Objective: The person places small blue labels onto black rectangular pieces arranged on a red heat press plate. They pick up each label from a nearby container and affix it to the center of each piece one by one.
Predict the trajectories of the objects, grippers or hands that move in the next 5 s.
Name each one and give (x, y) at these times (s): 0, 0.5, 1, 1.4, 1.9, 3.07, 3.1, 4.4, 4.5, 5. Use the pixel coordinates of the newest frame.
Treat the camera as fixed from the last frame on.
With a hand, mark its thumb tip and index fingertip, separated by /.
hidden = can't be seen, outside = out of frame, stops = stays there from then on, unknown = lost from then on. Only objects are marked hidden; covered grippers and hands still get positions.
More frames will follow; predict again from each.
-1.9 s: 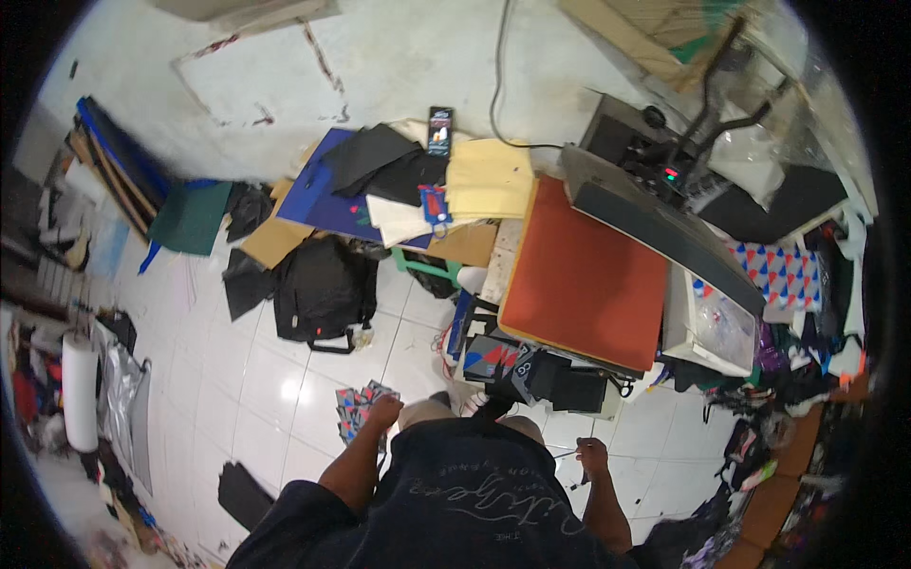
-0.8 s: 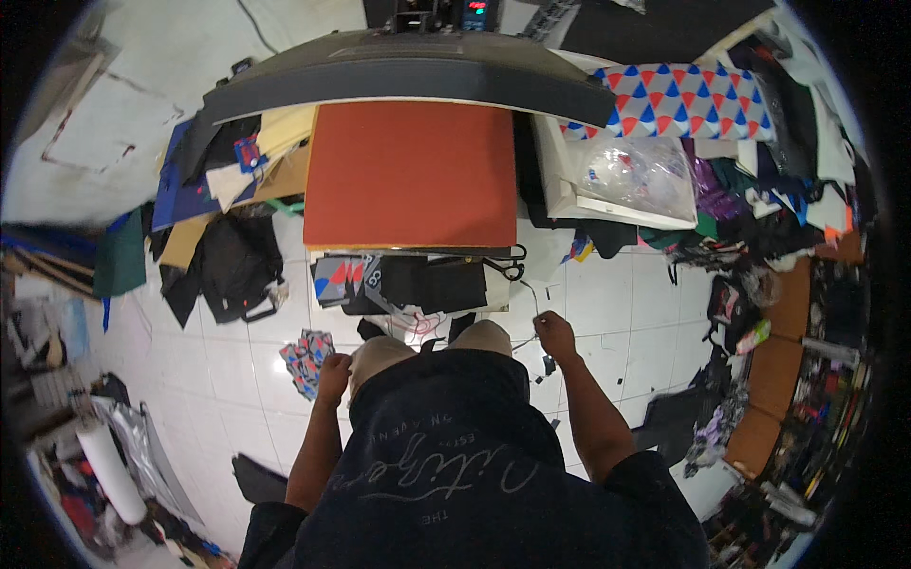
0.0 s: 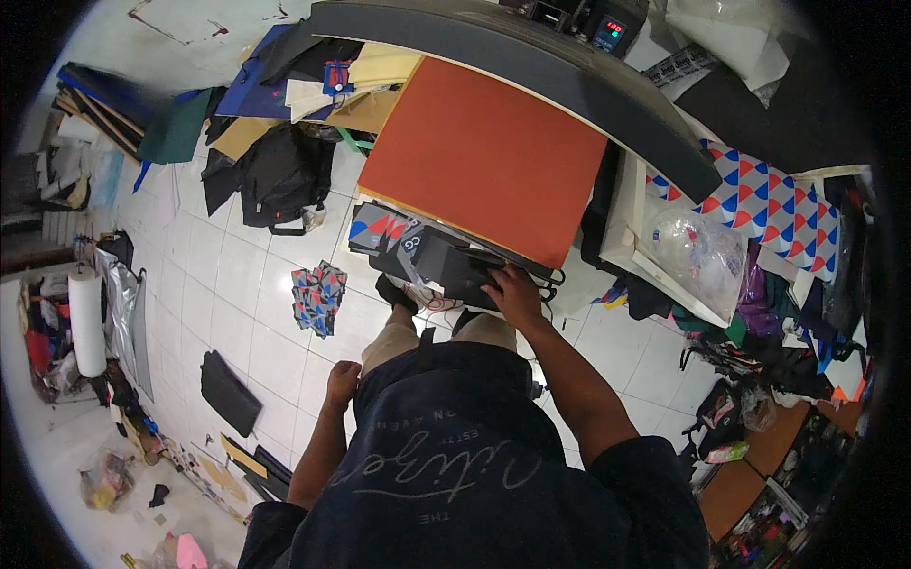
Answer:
black rectangular fabric piece: hidden (474, 278) (445, 284) (426, 262) (428, 191) (432, 163) (434, 163) (414, 157) stops
black rectangular fabric piece: hidden hidden hidden hidden hidden hidden hidden (404, 233) (412, 222) (484, 179)
black rectangular fabric piece: hidden hidden (419, 291) (400, 267) (338, 227) (307, 221) (308, 221) (356, 236) (354, 238) (351, 242)
left hand: (358, 366)/(359, 368) (422, 320)/(420, 315) (429, 299)/(431, 286) (404, 275)/(411, 265) (331, 236)/(339, 227) (302, 226)/(310, 218) (302, 227)/(311, 218) (367, 245)/(371, 234) (365, 245)/(368, 233) (353, 251)/(355, 240)
right hand: (485, 289)/(494, 272) (485, 298)/(496, 284) (444, 315)/(466, 281) (448, 268)/(454, 268) (448, 194)/(457, 200) (449, 165)/(472, 167) (450, 164)/(472, 167) (418, 241)/(431, 247) (430, 228)/(445, 234) (496, 186)/(509, 192)

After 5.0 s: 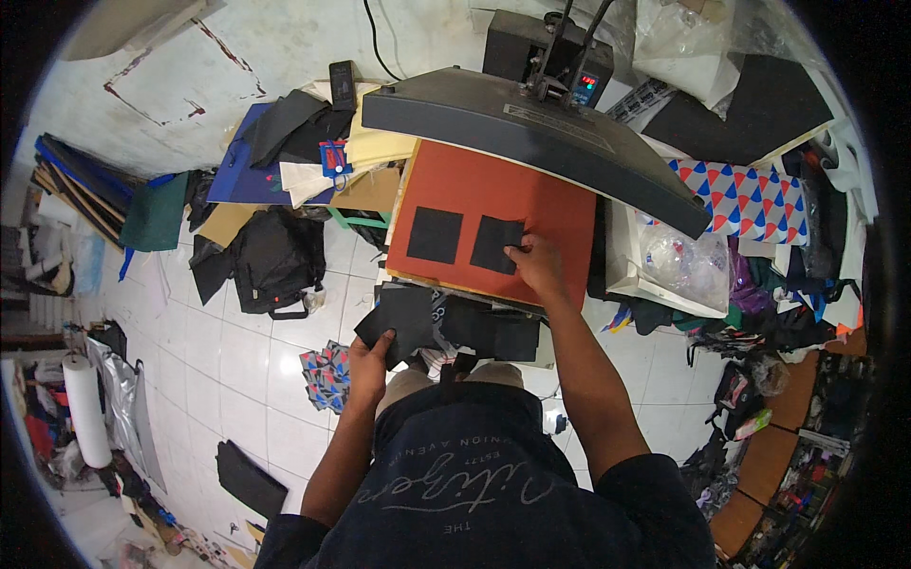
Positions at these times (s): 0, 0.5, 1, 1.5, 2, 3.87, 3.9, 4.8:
black rectangular fabric piece: hidden hidden (451, 305) (548, 272) (558, 267) (557, 259) stops
black rectangular fabric piece: (387, 324) (389, 316) (409, 314) (427, 326) (425, 334) (443, 329) (443, 329) (456, 176)
left hand: (393, 333)/(390, 321) (389, 326)/(388, 315) (427, 322)/(423, 308) (432, 332)/(429, 319) (427, 338)/(426, 326) (433, 335)/(436, 318) (433, 339)/(439, 321) (365, 444)/(364, 450)
right hand: (509, 249)/(519, 253) (506, 253)/(523, 240) (469, 310)/(480, 307) (567, 274)/(569, 278) (574, 278)/(577, 269) (472, 304)/(471, 326) (466, 304)/(465, 325) (471, 172)/(484, 173)

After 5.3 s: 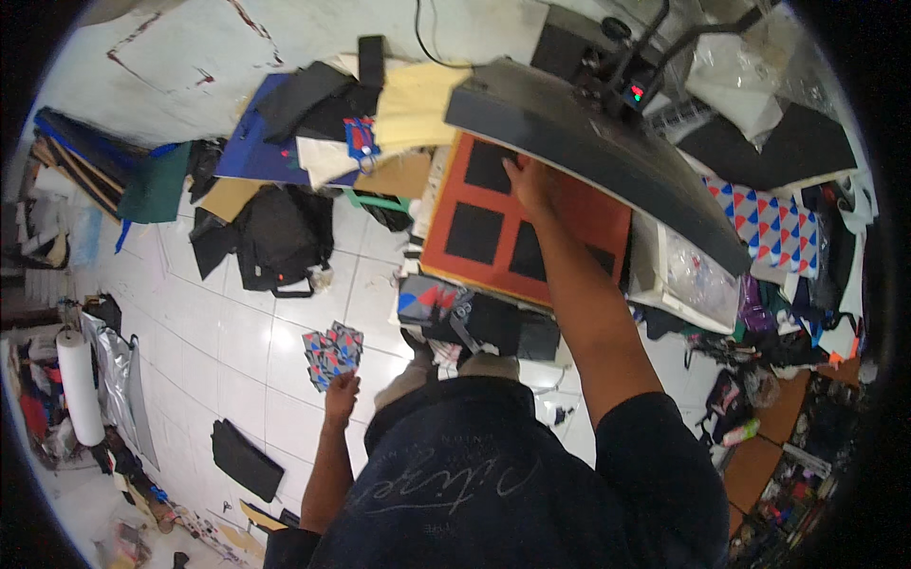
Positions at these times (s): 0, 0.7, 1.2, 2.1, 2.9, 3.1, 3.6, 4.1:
black fabric piece marked 42: hidden (535, 338) (544, 334) (552, 189) (511, 277) (512, 280) (498, 293) (489, 288)
left hand: (358, 380)/(355, 377) (368, 382)/(364, 381) (384, 396)/(378, 390) (379, 408)/(375, 407) (495, 309)/(495, 295) (494, 308)/(494, 298) (465, 286)/(475, 278) (452, 276)/(461, 255)
right hand: (509, 157)/(530, 149) (529, 363)/(534, 331) (562, 349)/(564, 332) (562, 187)/(572, 186) (543, 290)/(533, 287) (555, 290)/(540, 282) (534, 300)/(538, 298) (509, 323)/(509, 322)

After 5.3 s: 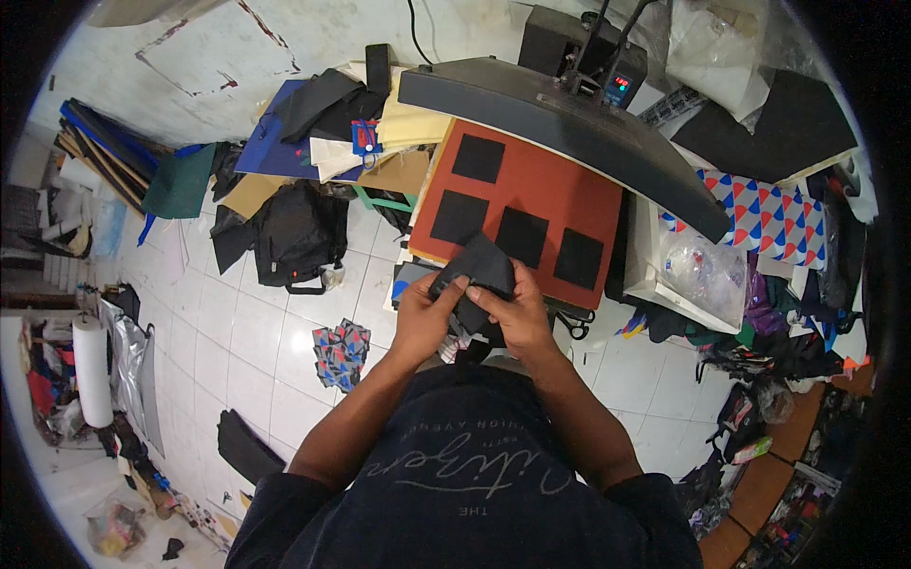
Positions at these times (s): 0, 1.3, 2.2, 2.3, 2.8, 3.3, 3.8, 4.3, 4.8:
black fabric piece marked 42: (474, 277) (479, 283) (488, 278) (489, 277) (516, 319) (612, 328) (619, 308) hidden hidden
left hand: (461, 279)/(467, 287) (445, 278)/(469, 289) (455, 287)/(460, 265) (450, 284)/(461, 266) (413, 324)/(418, 316) (350, 358)/(351, 359) (344, 356)/(344, 352) (371, 361)/(373, 363) (365, 369)/(367, 369)
right hand: (474, 289)/(486, 262) (488, 283)/(503, 247) (497, 273)/(504, 248) (497, 274)/(505, 248) (517, 336)/(516, 320) (614, 333)/(617, 333) (620, 312)/(633, 319) (520, 353)/(539, 351) (510, 340)/(540, 328)

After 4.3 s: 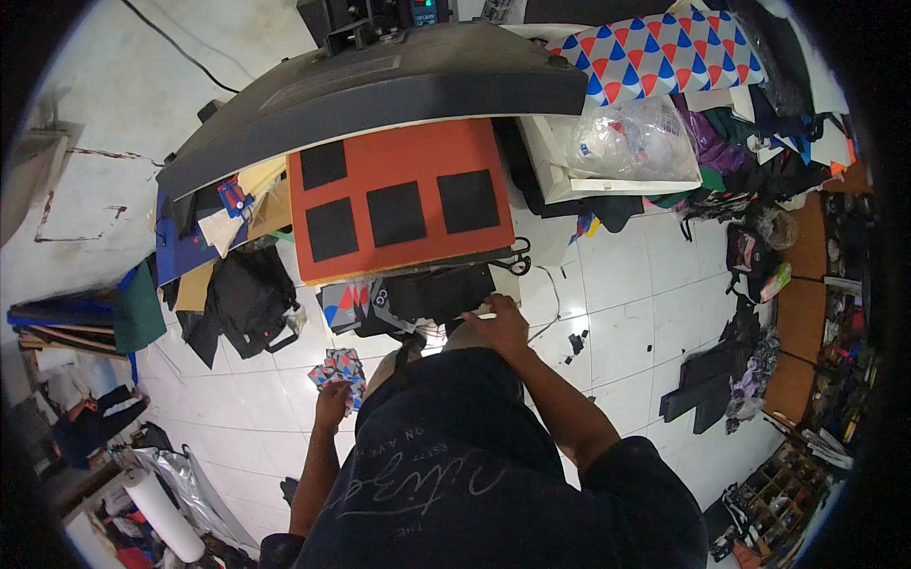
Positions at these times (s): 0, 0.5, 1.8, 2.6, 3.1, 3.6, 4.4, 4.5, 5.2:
black rectangular fabric piece: hidden (466, 281) (398, 138) (395, 144) (383, 144) stops
black rectangular fabric piece: hidden hidden hidden hidden hidden (466, 282) (503, 200) (499, 180) (466, 133)
left hand: (346, 387)/(351, 387) (346, 396)/(350, 394) (358, 419)/(361, 417) (351, 412)/(352, 409) (366, 422)/(367, 419) (347, 390)/(349, 389) (359, 388)/(361, 385) (357, 389)/(359, 385) (355, 400)/(357, 398)
right hand: (470, 316)/(491, 303) (459, 304)/(483, 279) (402, 117)/(413, 101) (398, 123)/(407, 105) (443, 316)/(453, 298) (462, 316)/(458, 296) (509, 203)/(519, 168) (500, 183)/(519, 146) (476, 128)/(482, 127)

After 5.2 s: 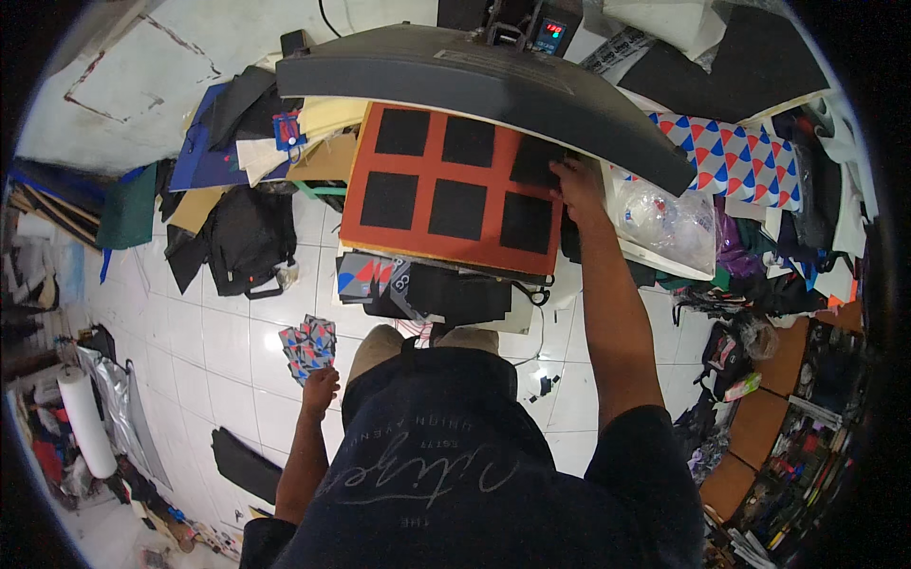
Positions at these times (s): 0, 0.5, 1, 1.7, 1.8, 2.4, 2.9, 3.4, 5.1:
stack of black fabric pieces: (478, 302) (478, 302) (478, 302) (480, 299) (478, 299) (421, 352) (352, 444) (341, 438) (372, 395)
black fabric sheet: hidden hidden hidden (435, 298) (435, 298) (435, 298) (460, 290) (454, 286) (433, 283)
left hand: (336, 373)/(337, 372) (336, 384)/(339, 383) (336, 381)/(338, 381) (340, 376)/(341, 377) (340, 379)/(342, 379) (392, 373)/(383, 347) (354, 452)/(352, 442) (343, 445)/(341, 435) (370, 404)/(369, 393)
right hand: (551, 162)/(553, 162) (540, 159)/(559, 154) (540, 158)/(559, 157) (475, 323)/(479, 310) (481, 315)/(487, 307) (434, 354)/(435, 348) (470, 312)/(512, 293) (473, 303)/(497, 291) (455, 319)/(461, 307)

